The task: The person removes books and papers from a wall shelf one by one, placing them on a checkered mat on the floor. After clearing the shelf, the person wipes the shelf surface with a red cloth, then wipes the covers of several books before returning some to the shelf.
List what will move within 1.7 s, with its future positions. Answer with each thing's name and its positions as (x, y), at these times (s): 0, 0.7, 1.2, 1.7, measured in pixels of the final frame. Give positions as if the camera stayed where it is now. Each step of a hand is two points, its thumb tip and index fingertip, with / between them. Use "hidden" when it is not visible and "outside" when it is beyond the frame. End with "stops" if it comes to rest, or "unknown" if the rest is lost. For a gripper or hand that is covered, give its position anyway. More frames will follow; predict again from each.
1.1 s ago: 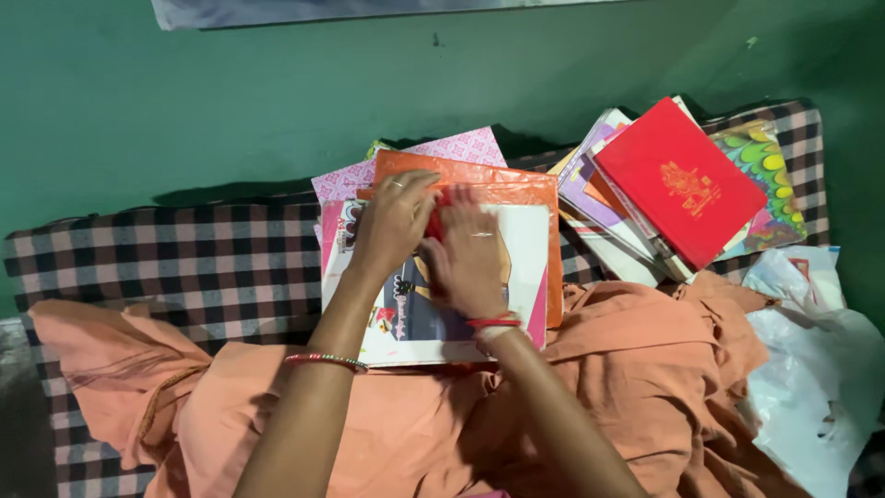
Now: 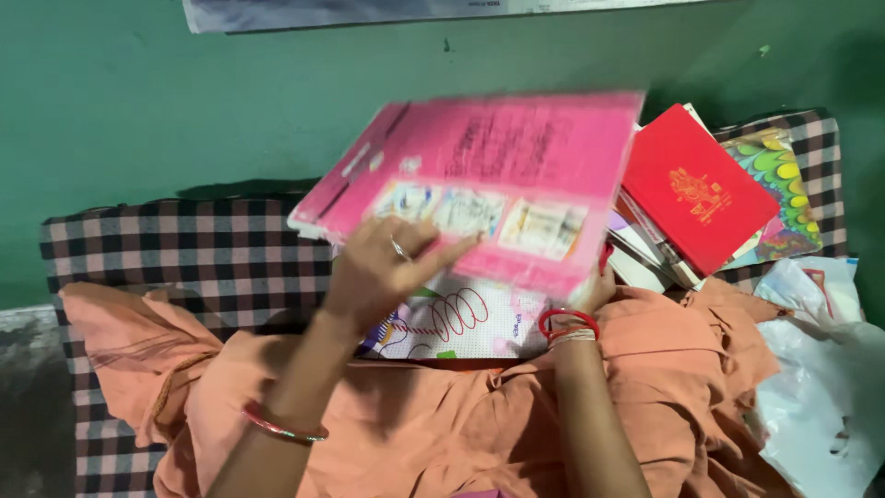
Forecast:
pink notebook with black lettering: (477, 187) (435, 230) (438, 229) (440, 243)
red cloth: (606, 256) (414, 314) (384, 285) (324, 226)
left hand: (437, 250)/(469, 238) (374, 266)/(354, 229) (386, 268)/(339, 231) (392, 269)/(307, 241)
right hand: (601, 253)/(600, 242) (431, 349)/(418, 315) (396, 326)/(387, 290) (353, 261)/(347, 239)

